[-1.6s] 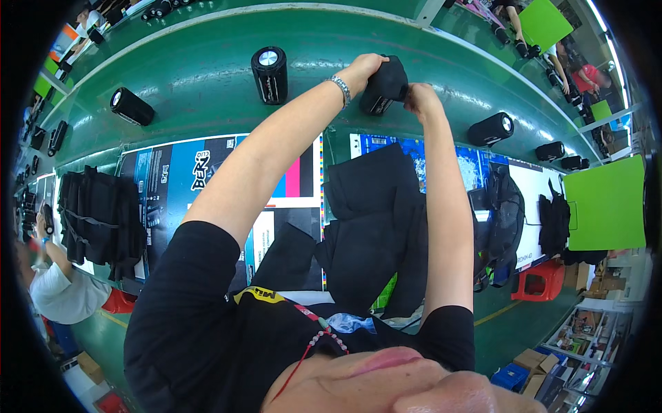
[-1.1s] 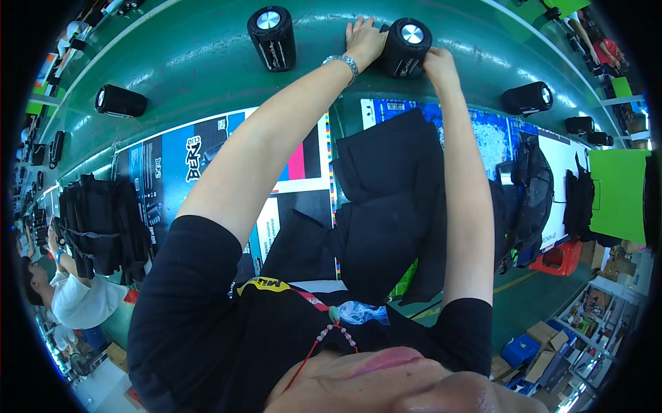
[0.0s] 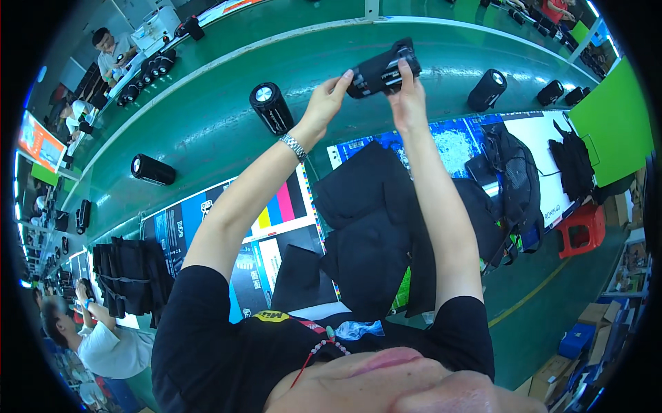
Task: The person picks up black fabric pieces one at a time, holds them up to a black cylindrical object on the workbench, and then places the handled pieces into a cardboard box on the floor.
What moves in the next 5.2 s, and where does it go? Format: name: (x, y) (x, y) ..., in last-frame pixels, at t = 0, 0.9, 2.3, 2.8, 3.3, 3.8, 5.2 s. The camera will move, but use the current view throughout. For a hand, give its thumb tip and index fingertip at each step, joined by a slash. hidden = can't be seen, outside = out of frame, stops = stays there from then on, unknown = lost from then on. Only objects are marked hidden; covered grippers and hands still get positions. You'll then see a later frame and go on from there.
black cylindrical speaker: (383, 71) (379, 89) (403, 91) (464, 84) stops
black fabric sleeve: (387, 68) (379, 77) (403, 99) hidden hidden hidden hidden
black fabric sleeve: (298, 277) (298, 277) (298, 277) (294, 274) (280, 250) (319, 197) (326, 98)
left hand: (344, 70)/(345, 74) (382, 57)/(380, 52) (381, 86)/(381, 89) (296, 262)/(290, 246) (247, 234)/(260, 210) (312, 182)/(327, 167) (306, 79)/(313, 91)
right hand: (399, 65)/(389, 62) (368, 88)/(386, 74) (427, 73)/(420, 74) (478, 78)/(470, 79) (306, 234)/(297, 221) (341, 180)/(336, 163) (342, 89)/(348, 93)

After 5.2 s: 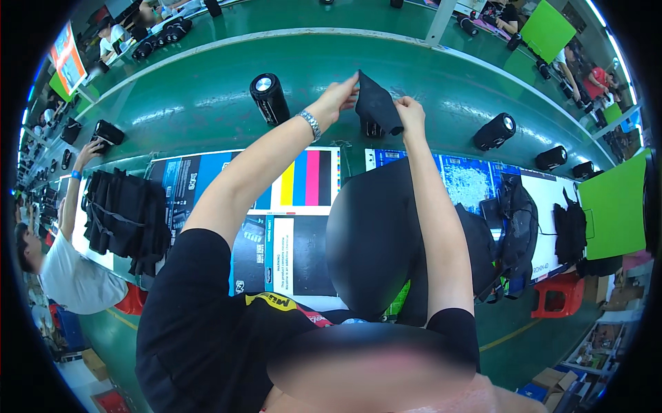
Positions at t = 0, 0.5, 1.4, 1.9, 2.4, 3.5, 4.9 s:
black cylindrical speaker: (372, 124) (391, 114) (436, 100) (437, 116) (455, 130) (490, 149) (504, 141)
black fabric sleeve: (378, 103) (396, 130) (419, 98) (417, 116) (442, 109) (485, 152) hidden
left hand: (365, 79)/(367, 92) (384, 101)/(381, 93) (352, 73)/(375, 78) (425, 97)/(421, 105) (444, 107)/(440, 103) (401, 145)/(404, 131) (208, 235)/(177, 187)
right hand: (392, 99)/(395, 105) (411, 115)/(408, 120) (424, 101)/(447, 88) (417, 116)/(434, 102) (431, 112)/(429, 110) (491, 135)/(483, 127) (223, 221)/(209, 180)

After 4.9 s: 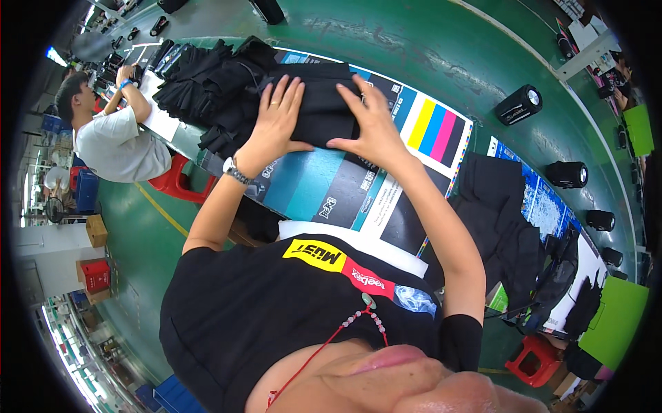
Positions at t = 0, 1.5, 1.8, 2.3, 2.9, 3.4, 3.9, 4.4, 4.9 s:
black cylindrical speaker: (517, 104) (517, 104) (517, 104) (517, 104) (517, 104) (517, 104) (517, 104) (517, 104) (550, 124)
stack of black fabric pieces: (310, 103) (324, 95) stops
black fabric sleeve: hidden (423, 175) (440, 111) (505, 165) (510, 182) (566, 162) (544, 114) (521, 116) (512, 121)
left hand: (308, 142)/(301, 80) (419, 146)/(429, 125) (436, 89)/(440, 97) (507, 120)/(515, 128) (516, 153)/(521, 164) (570, 141)/(571, 144) (541, 91)/(540, 95) (518, 93)/(510, 100) (521, 99)/(518, 107)
right hand: (338, 135)/(346, 88) (434, 165)/(436, 146) (495, 178)/(497, 188) (515, 170)/(516, 166) (538, 188)/(537, 181) (582, 168)/(580, 169) (562, 116)/(557, 119) (531, 119)/(525, 115) (529, 126)/(524, 125)

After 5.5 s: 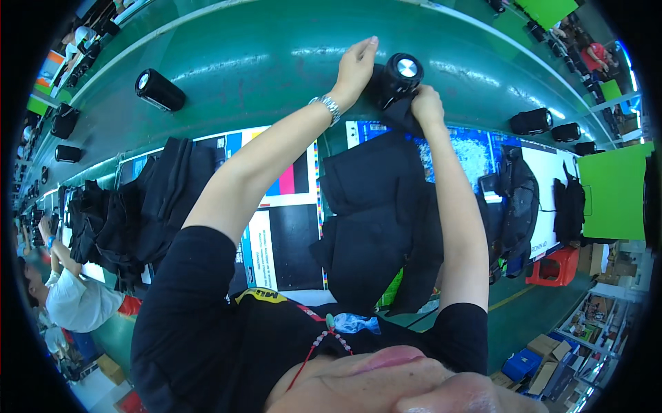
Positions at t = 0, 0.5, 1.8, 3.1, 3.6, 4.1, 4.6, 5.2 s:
black cylindrical speaker: (397, 81) (374, 52) (386, 72) (416, 99) stops
black fabric sleeve: (389, 90) (377, 52) (387, 53) hidden hidden hidden hidden hidden
black fabric sleeve: (401, 118) (379, 115) (418, 131) (466, 131) (246, 189) (234, 199) (205, 201) (244, 231)
left hand: (389, 54)/(382, 45) (324, 24)/(344, 32) (400, 46)/(392, 40) (349, 47)/(358, 58) (211, 149)/(217, 151) (195, 160)/(207, 163) (162, 170)/(178, 176) (215, 207)/(233, 192)
right hand: (418, 92)/(412, 86) (408, 62)/(378, 75) (399, 90)/(406, 80) (491, 98)/(470, 102) (264, 155)/(262, 156) (252, 199)/(236, 174) (238, 200)/(248, 183) (242, 207)/(245, 196)

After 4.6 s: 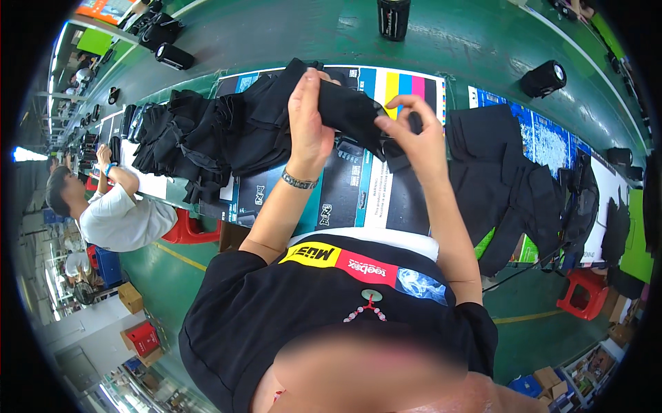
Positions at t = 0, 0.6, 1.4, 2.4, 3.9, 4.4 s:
black cylindrical speaker: (393, 18) (393, 18) (393, 18) (445, 28) (477, 20) (468, 32)
black fabric sleeve: (352, 114) (393, 147) (429, 15) (445, 26) (464, 15) (460, 28)
left hand: (315, 73)/(331, 83) (380, 113)/(391, 109) outside (448, 4)/(448, 13) (425, 8)/(419, 4) (462, 18)/(456, 17)
right hand: (387, 121)/(396, 109) (398, 124)/(401, 115) (455, 5)/(457, 6) (464, 30)/(463, 30) (456, 27)/(476, 20) (452, 42)/(482, 39)

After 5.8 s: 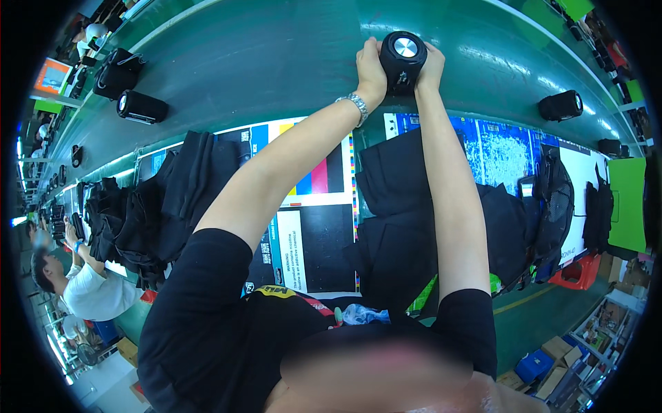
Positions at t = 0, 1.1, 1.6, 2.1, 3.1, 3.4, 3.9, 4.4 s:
black cylindrical speaker: (401, 63) (409, 92) stops
black cylindrical speaker: (142, 106) (142, 106) (142, 106) (142, 106) (142, 106) (142, 106) (168, 108) (185, 92)
black fabric sleeve: hidden (227, 197) (199, 234) (179, 265) (191, 62) (207, 64) (232, 61) (250, 71)
left hand: (366, 38)/(392, 50) (202, 199)/(204, 194) (165, 232)/(176, 214) (172, 238)/(182, 234) (171, 64)/(178, 64) (190, 65)/(197, 70) (218, 48)/(227, 51) (236, 53)/(238, 50)
right hand: (412, 36)/(408, 42) (246, 161)/(251, 136) (207, 230)/(206, 214) (164, 247)/(164, 241) (196, 45)/(205, 44) (227, 57)/(232, 63) (249, 57)/(248, 64) (260, 69)/(266, 70)

